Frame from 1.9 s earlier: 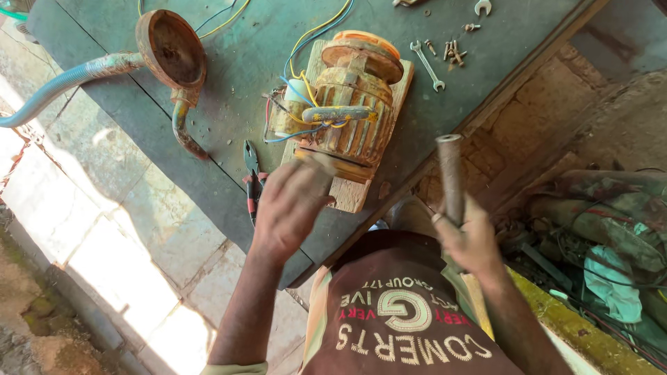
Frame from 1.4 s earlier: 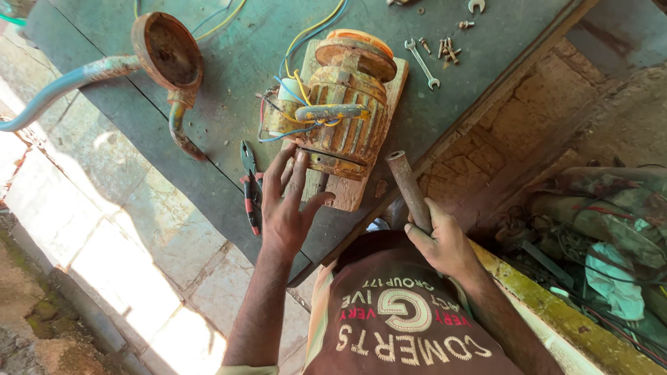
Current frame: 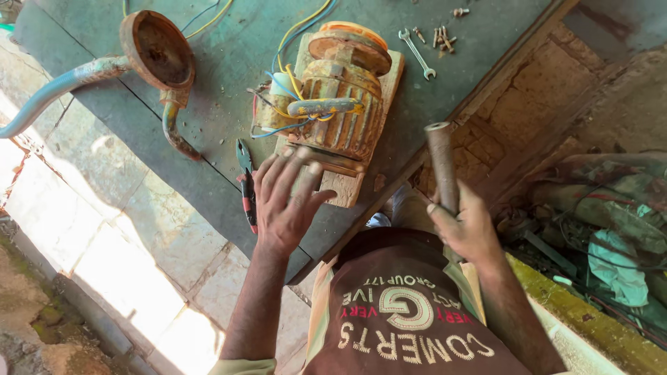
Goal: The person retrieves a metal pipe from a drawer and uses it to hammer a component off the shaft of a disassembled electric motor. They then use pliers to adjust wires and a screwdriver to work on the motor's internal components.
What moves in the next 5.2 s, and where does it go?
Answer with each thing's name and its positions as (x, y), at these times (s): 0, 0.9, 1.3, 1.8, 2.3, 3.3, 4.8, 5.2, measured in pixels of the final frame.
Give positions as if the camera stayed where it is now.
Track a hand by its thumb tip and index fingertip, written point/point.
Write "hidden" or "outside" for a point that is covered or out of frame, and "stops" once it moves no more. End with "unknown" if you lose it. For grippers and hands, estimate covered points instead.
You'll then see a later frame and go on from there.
metal pipe: (444, 177) (434, 179) (431, 181) (403, 191) (451, 174) (400, 204) (404, 200) (443, 193)
round motor end cover: (333, 164) (333, 164) (333, 164) (333, 164) (333, 164) (333, 164) (322, 183) (328, 178)
left hand: (334, 194)/(312, 162) (333, 192)/(299, 147) (331, 192)/(295, 146) (330, 189)/(308, 156) (331, 193)/(292, 144) (329, 190)/(295, 148) (317, 191)/(284, 156) (354, 209)/(294, 155)
right hand: (431, 209)/(438, 206) (421, 207)/(425, 208) (429, 204)/(435, 201) (408, 216)/(414, 211) (434, 204)/(440, 201) (418, 223)/(423, 218) (411, 232)/(414, 227) (429, 222)/(436, 217)

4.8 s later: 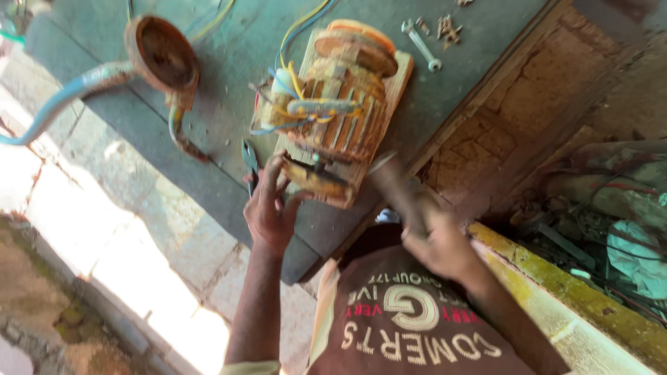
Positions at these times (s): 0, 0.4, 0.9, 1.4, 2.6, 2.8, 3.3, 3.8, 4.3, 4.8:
metal pipe: (401, 198) (441, 191) (453, 188) (443, 174) (438, 173) (434, 172) (437, 169) (442, 159) (449, 148) (452, 93)
round motor end cover: (317, 181) (321, 176) (271, 216) (267, 243) (287, 228) (292, 227) (303, 238) stops
left hand: (312, 189)/(278, 154) (349, 207)/(287, 154) (312, 230)/(239, 196) (238, 265)/(263, 199) (272, 244)/(273, 204) (280, 237)/(278, 202) (273, 238)/(257, 214) (259, 249)/(248, 227) (248, 250)/(249, 230) (279, 199)/(272, 177)
right hand: (408, 230)/(411, 225) (427, 220)/(434, 215) (433, 215)/(440, 208) (430, 205)/(435, 198) (428, 204)/(430, 194) (426, 203)/(427, 194) (427, 200)/(429, 191) (432, 189)/(434, 179) (436, 177)/(441, 169) (460, 127)/(463, 119)

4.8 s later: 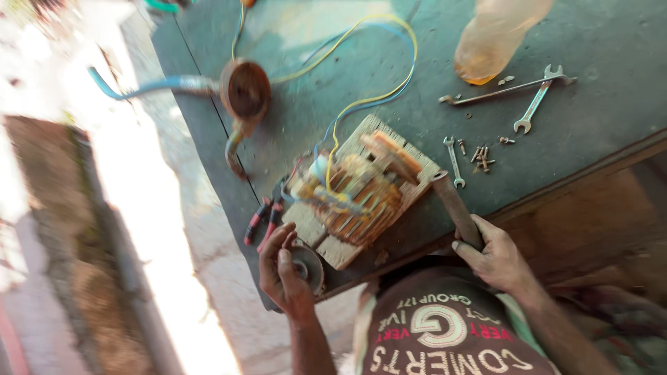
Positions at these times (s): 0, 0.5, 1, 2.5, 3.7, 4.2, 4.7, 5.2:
metal pipe: (459, 215) (445, 233) (440, 244) (465, 232) (476, 208) (462, 252) (487, 264) (470, 196)
left hand: (280, 252)/(282, 232) (319, 244)/(281, 218) (279, 248)/(282, 209) (283, 245)/(313, 194) (279, 257)/(305, 196) (282, 258)/(308, 198) stops
right hand: (455, 245)/(460, 240) (456, 256)/(456, 241) (452, 264)/(442, 233) (481, 261)/(474, 231) (495, 242)/(481, 208) (490, 267)/(469, 233) (504, 263)/(477, 228) (495, 230)/(480, 200)

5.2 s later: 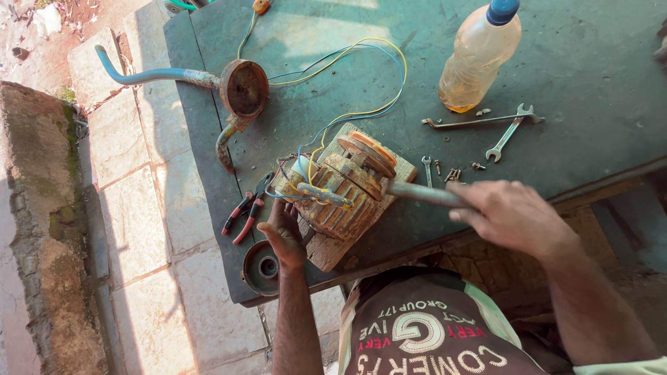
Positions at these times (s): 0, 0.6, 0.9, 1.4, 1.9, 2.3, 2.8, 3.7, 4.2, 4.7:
metal pipe: (438, 197) (443, 145) (414, 156) (436, 224) (424, 231) (424, 224) (423, 241) (426, 247) (430, 215) (440, 232)
left hand: (260, 228)/(291, 184) (280, 220)/(296, 196) (257, 210)/(283, 187) (321, 229)/(296, 175) (319, 226)/(299, 180) (317, 227)/(296, 182) (320, 227)/(299, 184) (321, 222)/(297, 182) (325, 222)/(301, 185) (328, 226)/(304, 189)
right hand: (455, 230)/(447, 203) (423, 166)/(430, 162) (398, 182)/(404, 174) (432, 247)/(435, 223) (424, 267)/(430, 239) (426, 261)/(434, 242) (435, 267)/(437, 240) (438, 269)/(435, 238) (443, 242)/(447, 214) (455, 252)/(457, 223)

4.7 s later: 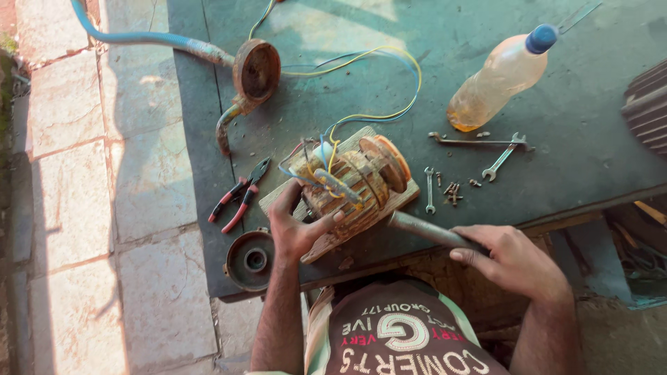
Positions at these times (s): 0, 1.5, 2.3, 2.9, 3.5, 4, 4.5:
metal pipe: (440, 235) (404, 286) (397, 286) (403, 286) (446, 224) (445, 144) (376, 124)
left hand: (338, 215)/(317, 177) (311, 196)/(303, 167) (316, 197)/(306, 170) (319, 198)/(309, 171) (321, 197)/(302, 167) (314, 195)/(293, 168) (309, 183)/(292, 161)
right hand: (453, 255)/(455, 229) (423, 301)/(423, 282) (409, 286)/(408, 267) (415, 277)/(419, 254) (450, 248)/(456, 232) (416, 159)/(425, 155) (375, 144)/(366, 131)

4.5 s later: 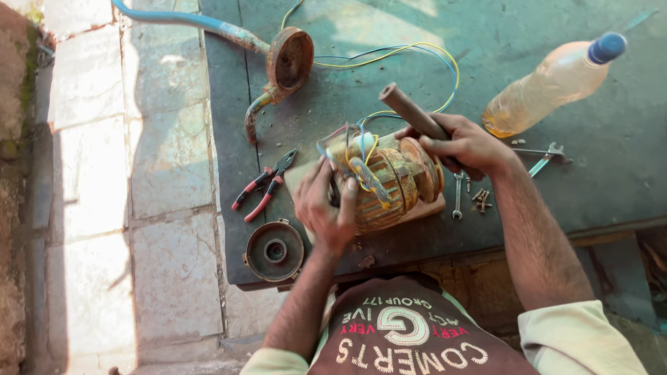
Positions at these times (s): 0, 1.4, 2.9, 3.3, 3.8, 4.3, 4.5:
metal pipe: (421, 122) (418, 175) (458, 255) (373, 289) (373, 292) (393, 271) (387, 286)
rusty electric motor: (384, 185) (330, 170) (342, 187) stops
wooden board: (365, 187) (340, 166) (352, 182) stops
left hand: (351, 181)/(331, 157) (287, 156)/(286, 141) (353, 224)/(287, 172) (352, 221)/(290, 172) (353, 220)/(295, 173) stops
right hand: (420, 144)/(408, 129) (420, 192)/(415, 182) (465, 313)/(481, 283) (378, 358)/(400, 334) (359, 324)/(374, 302) (389, 300)/(398, 283) (392, 323)/(402, 304)

